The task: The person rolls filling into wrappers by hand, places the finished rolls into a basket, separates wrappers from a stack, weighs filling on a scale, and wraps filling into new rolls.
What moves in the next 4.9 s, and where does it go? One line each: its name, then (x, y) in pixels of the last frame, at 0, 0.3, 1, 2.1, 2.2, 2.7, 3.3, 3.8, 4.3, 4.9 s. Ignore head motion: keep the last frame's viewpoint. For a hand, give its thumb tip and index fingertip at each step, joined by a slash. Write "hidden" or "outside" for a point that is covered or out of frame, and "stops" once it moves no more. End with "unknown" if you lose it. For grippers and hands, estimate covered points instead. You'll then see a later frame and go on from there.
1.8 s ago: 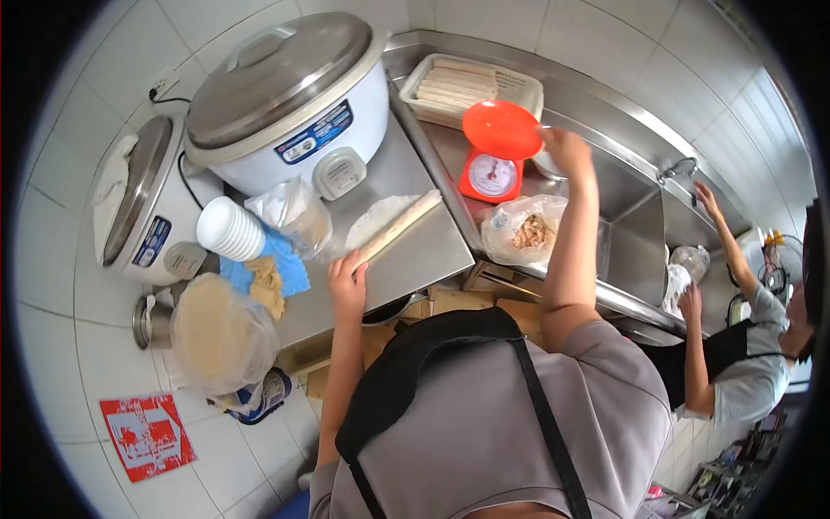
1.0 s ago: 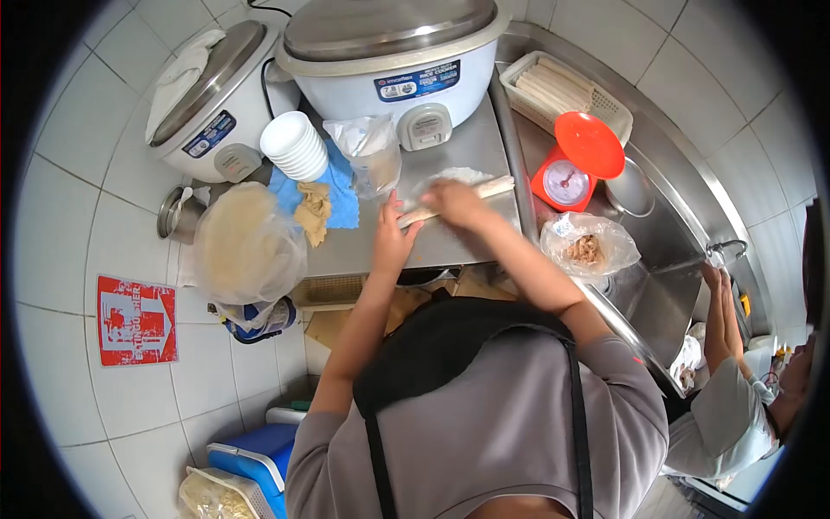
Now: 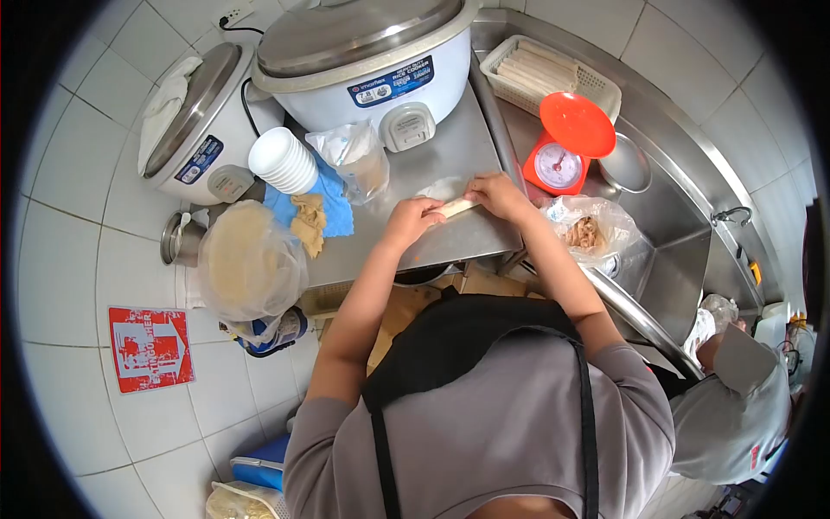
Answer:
rolled spring roll: (454, 208) (449, 206) (434, 187) (425, 153) (417, 156) (402, 227) (373, 248) (383, 237) (373, 191) (390, 187)
left hand: (442, 218)/(441, 204) (446, 220)/(443, 206) (427, 194)/(423, 177) (448, 140)/(443, 136) (443, 142)/(437, 141) (444, 207)/(438, 199) (410, 197)/(398, 170) (380, 163)/(377, 183) (288, 194)/(363, 175) (414, 166)/(415, 158)
right hand: (468, 200)/(469, 194) (451, 199)/(450, 195) (445, 183)/(441, 178) (441, 164)/(429, 141) (432, 166)/(420, 143) (424, 183)/(388, 185) (373, 190)/(364, 189) (350, 166)/(326, 131) (429, 155)/(411, 139) (417, 193)/(397, 174)

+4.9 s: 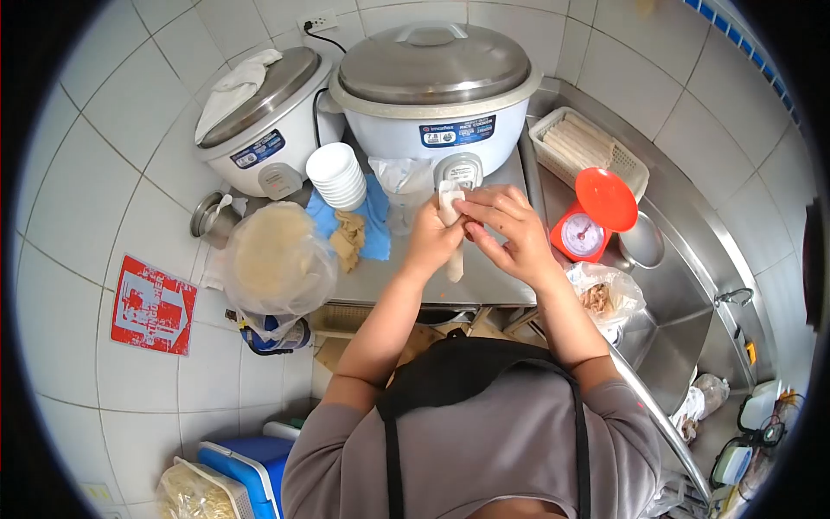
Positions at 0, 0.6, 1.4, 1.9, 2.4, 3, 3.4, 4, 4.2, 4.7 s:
rolled spring roll: (451, 221) (475, 241) (444, 254) (467, 203) (482, 225) (481, 233) (533, 210) (587, 128) stops
left hand: (473, 208)/(474, 202) (507, 255)/(494, 250) (480, 203)/(471, 196) (410, 148)/(456, 160) (413, 174)/(456, 181) (469, 226)/(460, 207) (458, 262)/(452, 243) (462, 263)/(454, 248) (462, 263)/(455, 249) (463, 269)/(457, 254)
right hand: (474, 230)/(464, 210) (499, 235)/(476, 225) (451, 202)/(447, 196) (475, 238)/(474, 224) (496, 244)/(499, 229) (492, 248)/(488, 231) (537, 217)/(527, 210) (587, 133)/(586, 121) (588, 135)/(585, 122) (587, 128)/(586, 117)

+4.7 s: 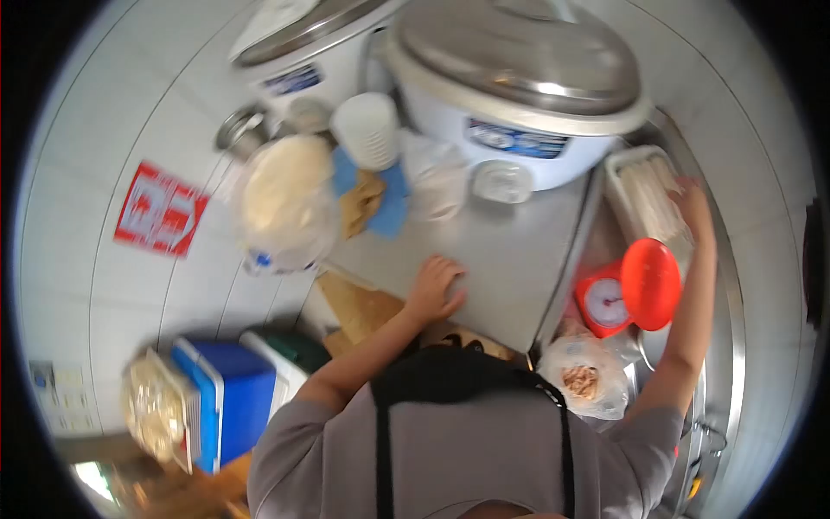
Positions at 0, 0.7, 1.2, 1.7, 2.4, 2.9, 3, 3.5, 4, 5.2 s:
thin round wrapper: hidden (276, 189) (253, 167) (412, 276) (466, 283) (367, 198) (323, 173) (184, 289) (250, 280) (510, 254)
thin round wrapper: hidden hidden hidden hidden (492, 289) (476, 259) (477, 281) (298, 190) (292, 215) (292, 215)
left hand: (462, 291)/(462, 272) (324, 179)/(314, 176) (221, 133)/(230, 130) (407, 190)/(420, 188) (496, 217)/(503, 223) (312, 143)/(338, 140) (246, 150)/(267, 137) (130, 272)/(137, 248) (192, 246)/(207, 240) (467, 271)/(473, 252)
right hand: (672, 193)/(677, 179) (541, 287)/(545, 239) (480, 293)/(474, 252) (438, 224)/(451, 159) (511, 292)/(511, 276) (506, 299)/(504, 288) (518, 302)/(514, 294) (312, 171)/(279, 157) (274, 271)/(264, 240) (508, 305)/(517, 286)

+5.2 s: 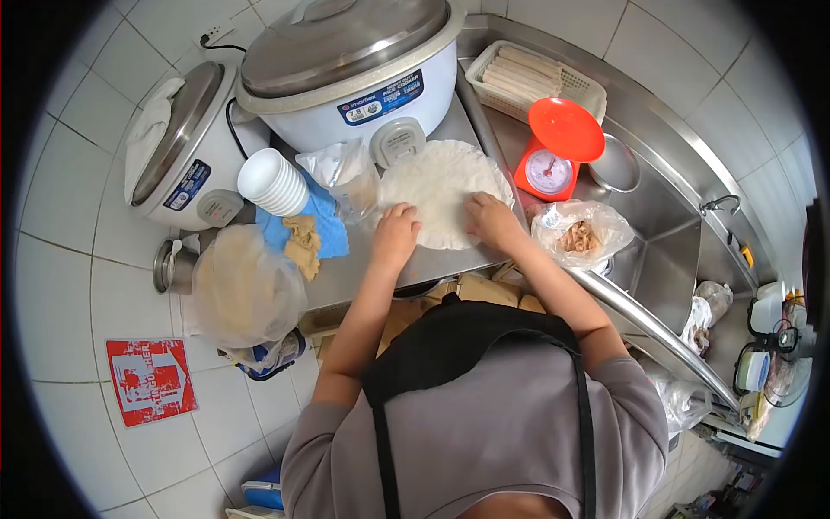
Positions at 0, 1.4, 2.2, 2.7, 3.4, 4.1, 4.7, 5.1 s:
thin round wrapper: (444, 192) (443, 210) stops
clear plastic bag of filling: (581, 235) (569, 224) (570, 215) (573, 217) (578, 225) (588, 228) (585, 224) (582, 224)
lump of meat filling: hidden hidden hidden (572, 210) (575, 123) (571, 133) stops
left hand: (421, 227)/(415, 209) (536, 200)/(542, 198) (541, 182)/(562, 187) (548, 187)/(558, 195) (555, 215)/(545, 212) (545, 231)/(554, 209) (542, 216)/(549, 192) (540, 215)/(548, 190)
right hand: (474, 230)/(468, 211) (569, 227)/(567, 210) (547, 225)/(551, 196) (560, 224)/(555, 202) (570, 133)/(570, 113) (592, 173)/(587, 167) (563, 216)/(564, 213) (567, 232)/(561, 224)

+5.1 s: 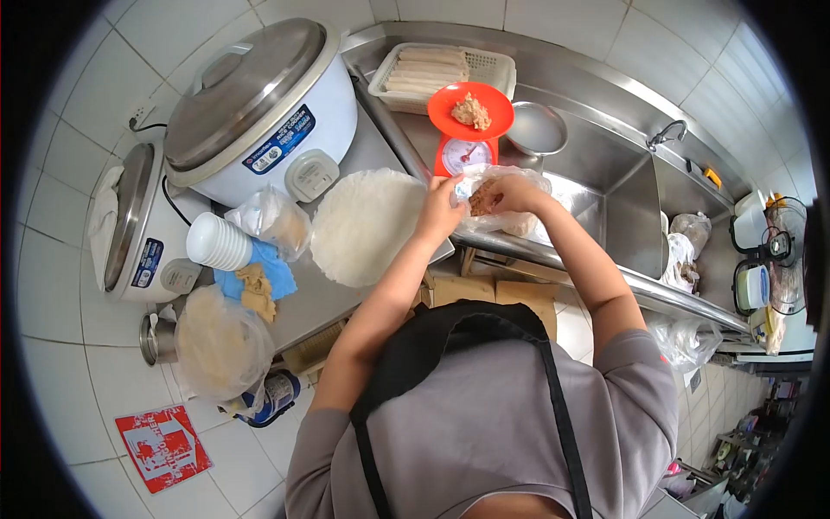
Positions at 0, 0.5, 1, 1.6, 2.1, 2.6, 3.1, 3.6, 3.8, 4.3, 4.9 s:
clear plastic bag of filling: (501, 200) (494, 201) (482, 200) stops
lump of meat filling: (471, 113) (471, 113) (471, 113) (473, 119) (383, 176) (367, 221) (371, 221) (365, 221) (367, 221) (359, 230) (348, 240)
left hand: (460, 203)/(462, 176) (452, 200)/(447, 170) (374, 217)/(368, 198) (324, 253)/(323, 240) (318, 260)/(317, 249) (364, 224)/(360, 215) (362, 219)/(364, 218) (366, 228)/(355, 209) (369, 233)/(362, 222) (360, 247)/(355, 230) (350, 242)/(346, 232)
right hand: (496, 212)/(489, 205) (474, 97)/(473, 96) (476, 79)/(464, 73) (455, 122)/(462, 114) (395, 185)/(369, 174) (375, 219)/(365, 212) (375, 216)/(368, 211) (382, 233)/(363, 212) (377, 231)/(365, 217) (370, 230)/(361, 223) (363, 236)/(355, 233)

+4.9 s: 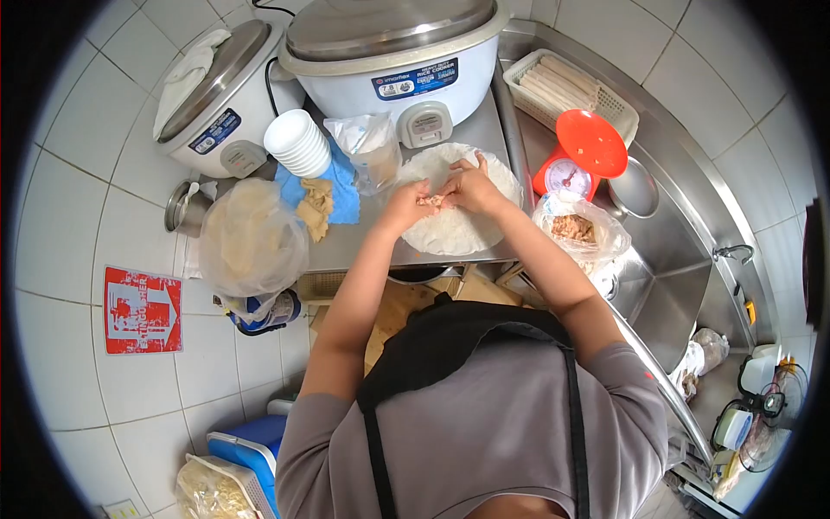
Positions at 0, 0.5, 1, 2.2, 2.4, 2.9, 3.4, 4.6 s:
lump of meat filling: (433, 201) (425, 205) (447, 201) (474, 204) (480, 202) (431, 209) (439, 209) (449, 208)
left hand: (433, 204)/(433, 193) (427, 216)/(425, 198) (436, 215)/(433, 194) (473, 209)/(473, 200) (478, 208)/(479, 200) (496, 210)/(494, 201) (504, 217)/(505, 193) (430, 216)/(433, 198)
right hand: (449, 204)/(442, 198) (438, 210)/(432, 203) (460, 218)/(452, 196) (479, 219)/(477, 199) (487, 213)/(487, 200) (500, 216)/(495, 196) (512, 210)/(510, 199) (463, 217)/(462, 198)

